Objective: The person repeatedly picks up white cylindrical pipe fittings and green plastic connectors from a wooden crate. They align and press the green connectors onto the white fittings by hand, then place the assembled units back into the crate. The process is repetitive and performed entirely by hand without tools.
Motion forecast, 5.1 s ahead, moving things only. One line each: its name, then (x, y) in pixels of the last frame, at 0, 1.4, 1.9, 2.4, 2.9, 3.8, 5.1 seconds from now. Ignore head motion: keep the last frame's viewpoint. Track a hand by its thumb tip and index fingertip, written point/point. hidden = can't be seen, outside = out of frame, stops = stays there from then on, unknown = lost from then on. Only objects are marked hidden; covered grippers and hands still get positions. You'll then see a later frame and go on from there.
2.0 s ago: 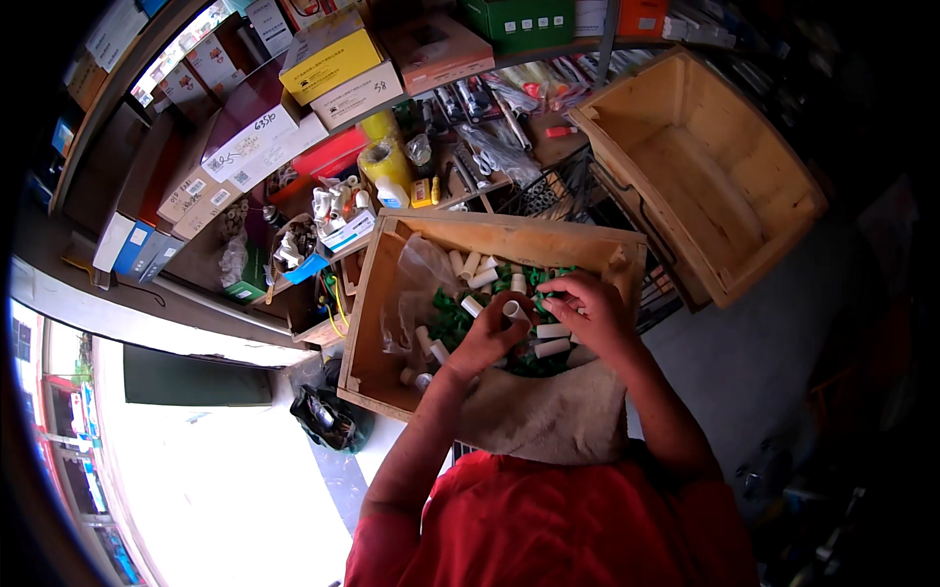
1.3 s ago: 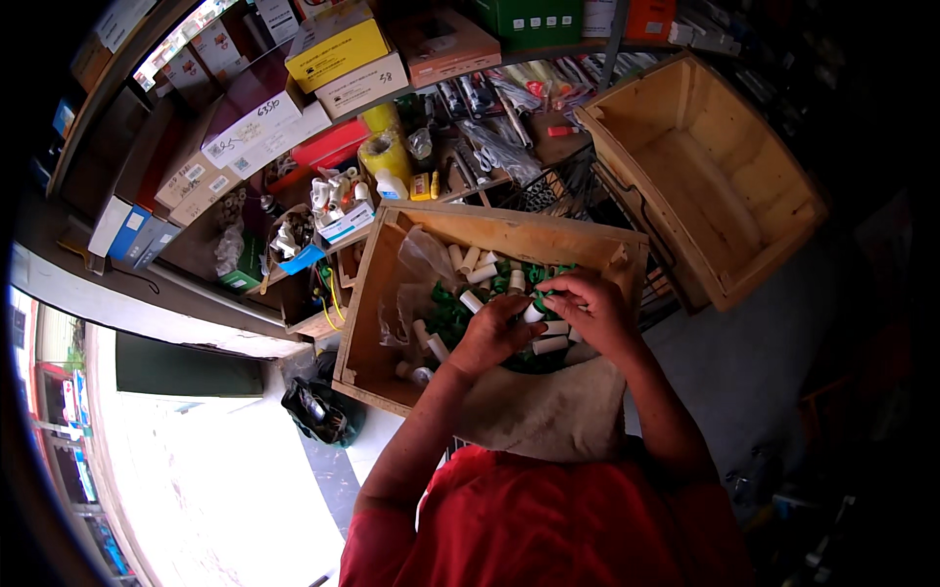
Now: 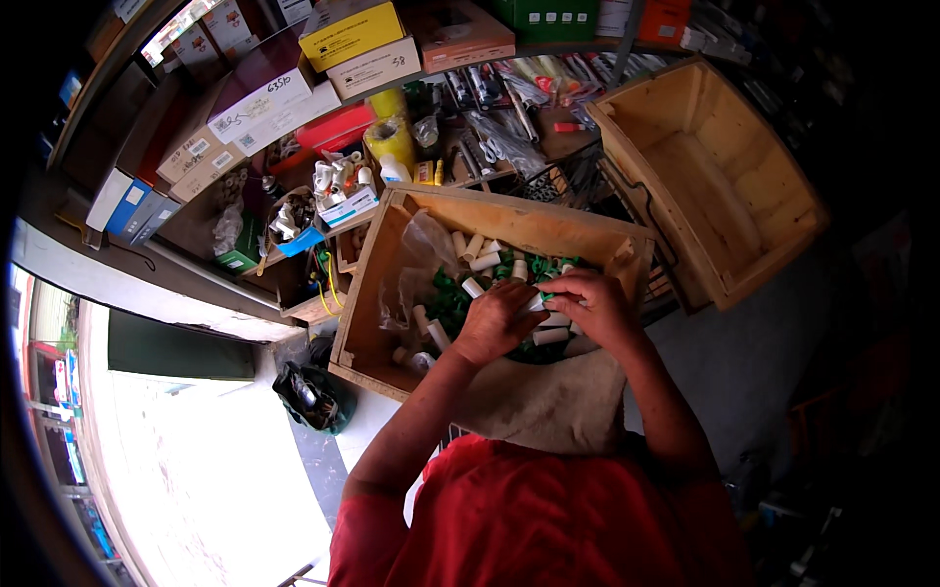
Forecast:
green plastic connector: (548, 296) (545, 287) (551, 297) (540, 277) (539, 282) (555, 307) (566, 277)
left hand: (540, 319)/(537, 293) (537, 313)/(532, 297) (536, 316)/(535, 289) (531, 307)/(532, 289) (530, 308)/(531, 292) (537, 327)/(542, 302) (554, 311)/(558, 290)
right hand: (549, 305)/(543, 287) (547, 304)/(544, 273) (545, 293)/(571, 305) (547, 293)/(547, 260) (549, 298)/(545, 270) (552, 294)/(554, 288) (558, 292)/(571, 273)

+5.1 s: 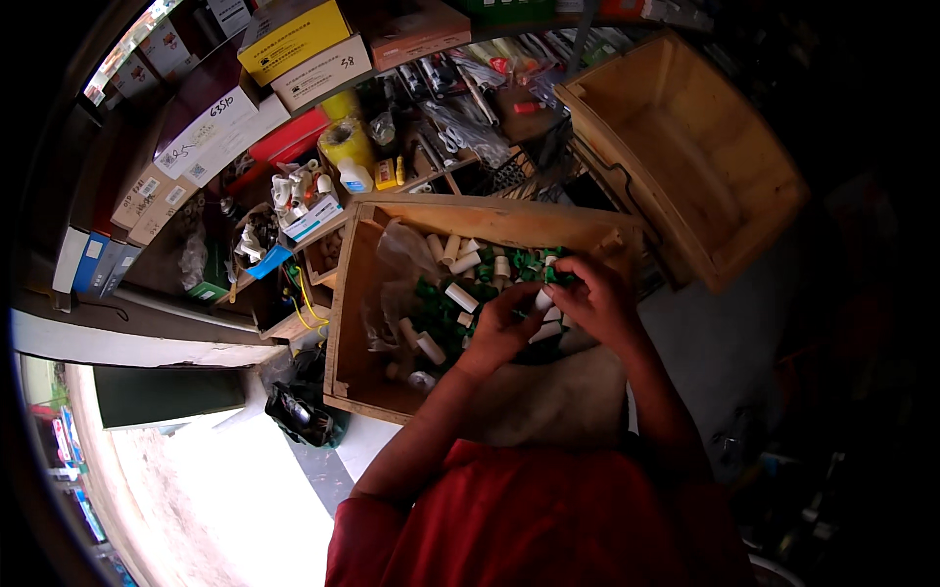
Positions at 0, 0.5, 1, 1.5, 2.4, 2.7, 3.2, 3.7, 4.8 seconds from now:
white cylindrical pipe fitting: (543, 299) (539, 304) (538, 303) (531, 301) (518, 297) stops
green plastic connector: (555, 274) (552, 299) hidden hidden hidden hidden hidden hidden hidden
green plastic connector: hidden hidden hidden hidden (558, 263) (574, 257) (587, 247) stops
left hand: (546, 310)/(547, 287) (503, 287)/(504, 269) (524, 293)/(528, 276) (524, 273)/(529, 248) (540, 265)/(547, 251) (540, 258)/(547, 253) (510, 296)/(511, 288) (526, 330)/(531, 329) (497, 287)/(490, 283)
right hand: (549, 292)/(559, 270) (552, 308)/(555, 289) (545, 335)/(558, 329) (539, 331)/(549, 319) (560, 277)/(562, 250) (571, 272)/(575, 245) (582, 265)/(583, 244) stops

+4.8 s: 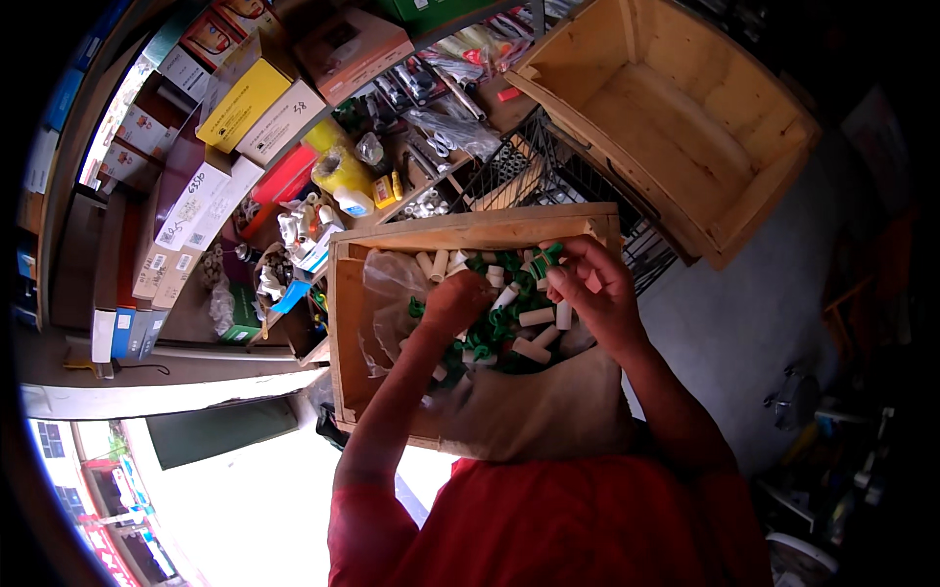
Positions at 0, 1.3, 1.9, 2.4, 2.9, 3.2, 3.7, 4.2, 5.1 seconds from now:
green plastic connector: (549, 258) (527, 277) (532, 281) (532, 284) (532, 291) (537, 291) (532, 283) stops
left hand: (491, 295)/(484, 290) (515, 309)/(506, 287) (524, 312)/(511, 286) (520, 311)/(509, 288) (524, 313)/(511, 295) (524, 316)/(508, 297) (530, 309)/(518, 288) (526, 312)/(518, 297) (512, 302)/(516, 297)
right hand: (549, 276)/(548, 252) (534, 292)/(529, 266) (541, 296)/(530, 269) (539, 298)/(527, 272) (538, 305)/(522, 280) (538, 307)/(527, 281) (529, 295)/(526, 264) (535, 302)/(529, 281) (535, 304)/(525, 266)

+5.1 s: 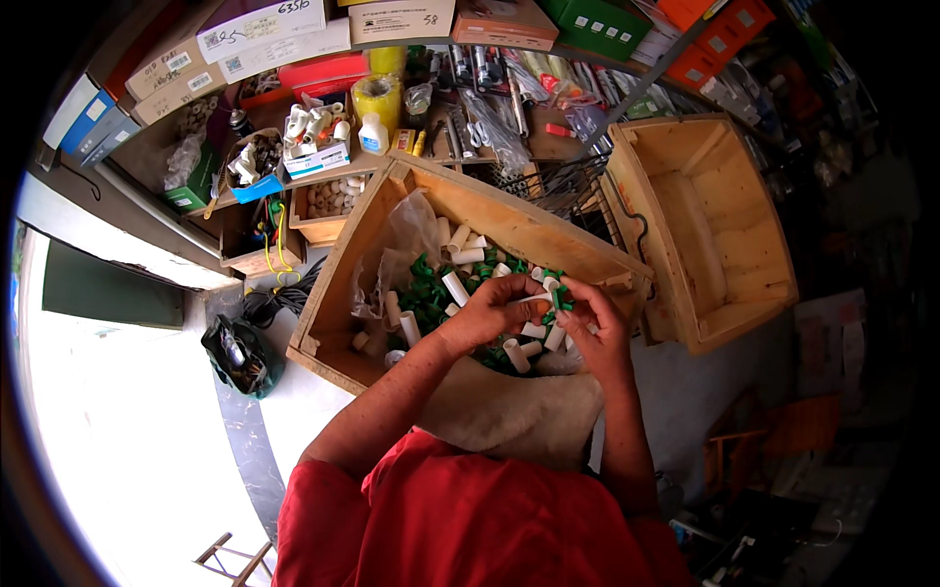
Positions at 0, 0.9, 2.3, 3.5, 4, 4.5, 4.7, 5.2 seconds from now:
green plastic connector: (561, 298) (557, 293) (563, 300) (589, 290) (578, 297) (557, 307) hidden hidden
white cylindrical pipe fitting: (535, 299) (532, 296) (534, 302) (565, 285) (551, 296) (537, 306) (532, 310) hidden
left hand: (547, 306)/(544, 303) (546, 305)/(544, 297) (545, 309)/(546, 295) (520, 305)/(515, 282) (511, 268)/(509, 249) (504, 269)/(502, 251) (505, 271)/(505, 253) (532, 306)/(542, 279)
right hand: (560, 316)/(568, 281) (564, 305)/(566, 289) (560, 310)/(569, 292) (580, 298)/(597, 283) (568, 305)/(584, 286) (555, 317)/(563, 305) (555, 317)/(561, 305) (548, 316)/(556, 284)

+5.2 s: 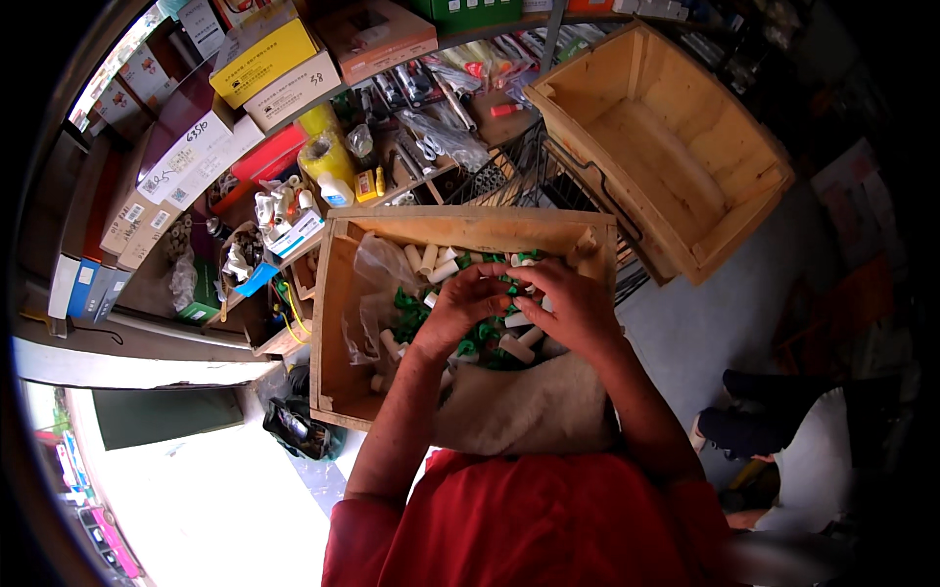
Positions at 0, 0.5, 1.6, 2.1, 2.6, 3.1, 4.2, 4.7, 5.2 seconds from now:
green plastic connector: (515, 289) (510, 293) (525, 277) (525, 276) (529, 270) (529, 279) (532, 293) (522, 283) (526, 294)
white cylindrical pipe fitting: hidden hidden hidden (457, 292) (502, 281) (499, 288) (505, 296) (491, 289) (501, 297)
left hand: (505, 300)/(509, 270) (494, 292)/(504, 265) (444, 287)/(448, 272) (451, 301)/(451, 281) (498, 300)/(491, 276) (502, 303)/(497, 281) (512, 309)/(511, 284) (503, 299)/(508, 281) (513, 311)/(517, 284)
right hand: (521, 304)/(516, 271) (523, 310)/(509, 270) (528, 297)/(531, 261) (529, 295)/(532, 258) (534, 291)/(538, 254) (529, 299)/(529, 262) (527, 291)/(543, 293) (525, 306)/(524, 265) (525, 300)/(541, 294)

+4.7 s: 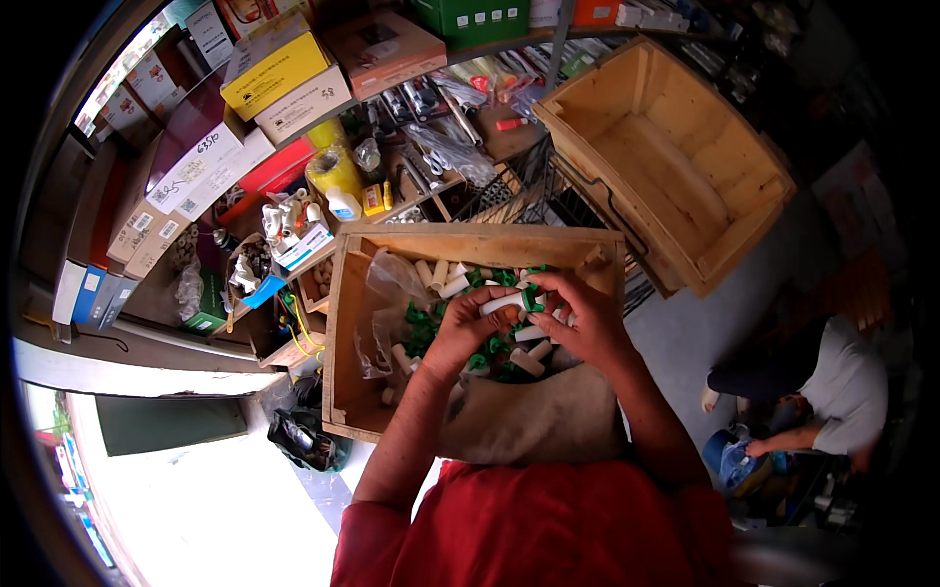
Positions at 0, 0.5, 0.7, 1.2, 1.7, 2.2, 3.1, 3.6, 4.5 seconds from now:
green plastic connector: (533, 298) (537, 308) (537, 303) (530, 300) (529, 307) (532, 296) (488, 269) (489, 263) (551, 320)
white cylindrical pipe fitting: (502, 304) (512, 312) (509, 308) (502, 305) (505, 310) (501, 303) (478, 289) (479, 287) (522, 325)
left hand: (514, 313)/(519, 296) (524, 326)/(528, 299) (520, 321)/(523, 299) (512, 315)/(519, 297) (519, 320)/(521, 299) (509, 306)/(513, 294) (472, 284)/(487, 289) (475, 287)/(492, 281) (523, 333)/(529, 324)
right hand: (535, 320)/(535, 281) (535, 314)/(551, 309) (537, 308)/(549, 305) (535, 318)/(535, 282) (532, 309)/(556, 308) (532, 312)/(543, 272) (832, 290)/(853, 264) (815, 306)/(829, 273) (542, 337)/(545, 306)

